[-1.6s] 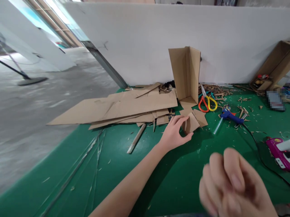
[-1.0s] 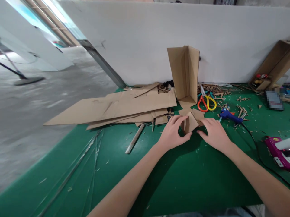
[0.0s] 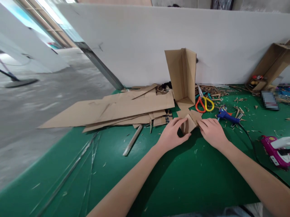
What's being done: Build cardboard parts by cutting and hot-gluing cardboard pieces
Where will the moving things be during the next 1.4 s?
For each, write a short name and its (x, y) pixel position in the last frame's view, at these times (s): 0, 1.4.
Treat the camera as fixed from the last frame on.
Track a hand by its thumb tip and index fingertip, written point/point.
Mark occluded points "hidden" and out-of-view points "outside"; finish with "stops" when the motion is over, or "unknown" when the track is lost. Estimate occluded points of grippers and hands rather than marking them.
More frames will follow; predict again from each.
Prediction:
right hand: (202, 127)/(197, 122) (207, 123)/(203, 120)

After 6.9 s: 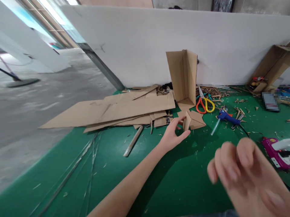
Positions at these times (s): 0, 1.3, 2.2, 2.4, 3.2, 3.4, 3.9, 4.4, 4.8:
small L-shaped cardboard assembly: (188, 122) (194, 124) (195, 125) (195, 125) (195, 123) (195, 123) (198, 123) (195, 130) (192, 123)
left hand: (189, 130)/(186, 117) (182, 122)/(196, 128) (184, 127)/(199, 129) (184, 126)/(199, 128) (188, 124)/(191, 122) (187, 124)/(190, 121) (188, 129)/(188, 118) (186, 129)/(189, 130) (183, 126)/(184, 127)
right hand: (242, 192)/(237, 173) (204, 123)/(201, 124) (206, 131)/(201, 129) (208, 131)/(204, 130) (196, 132)/(198, 126) (197, 130)/(201, 127) (209, 125)/(206, 123) (200, 129)/(202, 121) (200, 133)/(199, 129)

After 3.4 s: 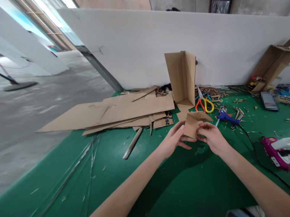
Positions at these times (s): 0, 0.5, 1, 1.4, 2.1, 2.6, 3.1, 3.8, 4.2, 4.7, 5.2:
small L-shaped cardboard assembly: (195, 124) (198, 123) (195, 130) (191, 124) (188, 122) (190, 124) (191, 125) (191, 128) (192, 128) (192, 126) (193, 131)
small cardboard square: (197, 119) (197, 119) (197, 119) (197, 119) (197, 119) (199, 122) (211, 115) (207, 120) (206, 117) (217, 118) (206, 131)
left hand: (186, 125)/(189, 121) (187, 130)/(187, 119) (186, 130)/(188, 131) (183, 127)/(183, 128) (177, 121)/(178, 120) (181, 123)/(181, 122) (184, 127)/(181, 129) (194, 143)/(190, 119) (194, 143)/(190, 120) (193, 140)/(188, 117) (197, 146)/(192, 120)
right hand: (196, 131)/(201, 127) (208, 125)/(205, 123) (200, 130)/(201, 121) (199, 133)/(198, 130) (199, 139)/(194, 125) (203, 129)/(201, 125) (219, 114)/(216, 119) (213, 118)/(212, 119) (211, 114)/(211, 117) (212, 114)/(210, 116) (205, 119)/(207, 118)

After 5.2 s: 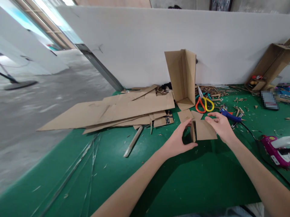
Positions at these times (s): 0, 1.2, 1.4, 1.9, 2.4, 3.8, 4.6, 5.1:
small L-shaped cardboard assembly: (193, 130) (193, 131) (192, 130) (192, 130) (192, 129) (191, 130) (187, 120) (188, 120)
small cardboard square: (206, 130) (203, 132) (203, 131) (203, 131) (202, 130) (201, 131) (207, 143) (207, 143)
blue hot glue gun: (228, 115) (228, 115) (228, 115) (228, 115) (228, 115) (228, 115) (221, 115) (225, 112)
left hand: (197, 144)/(192, 118) (197, 145)/(194, 121) (197, 144)/(194, 121) (196, 143)/(195, 121) (196, 141)/(194, 121) (198, 148)/(194, 121) (192, 134)/(183, 114) (193, 134)/(184, 114)
right hand: (205, 117)/(207, 116) (202, 119)/(206, 121) (201, 120)/(206, 121) (204, 117)/(207, 122) (211, 124)/(206, 123) (210, 124)/(205, 125) (223, 119)/(216, 110) (229, 116)/(229, 108)

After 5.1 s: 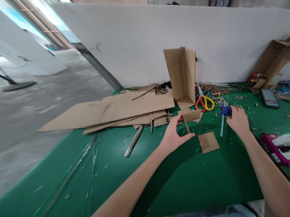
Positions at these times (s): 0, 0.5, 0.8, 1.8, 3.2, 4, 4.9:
small L-shaped cardboard assembly: (188, 119) (191, 123) (191, 124) (191, 125) (191, 124) stops
blue hot glue gun: (226, 110) (218, 118) (216, 119) (216, 118) (217, 120) stops
left hand: (194, 133)/(185, 112) (195, 138)/(188, 115) (195, 139)/(190, 117) (195, 138)/(190, 117) (194, 136)/(190, 116) (193, 135)/(189, 116) (192, 134)/(188, 116)
right hand: (230, 114)/(230, 106) (209, 125)/(210, 126) (208, 126)/(210, 129) (209, 127)/(210, 129) (209, 129)/(210, 130) (210, 130)/(211, 131) (211, 133)/(213, 131)

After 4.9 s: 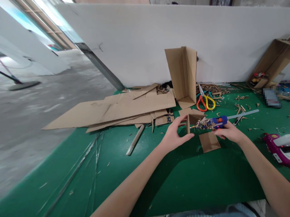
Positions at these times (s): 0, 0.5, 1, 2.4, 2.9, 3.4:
right hand: (212, 132)/(213, 131) (213, 133)/(216, 132) (212, 132)/(211, 129) (209, 124)/(212, 127) stops

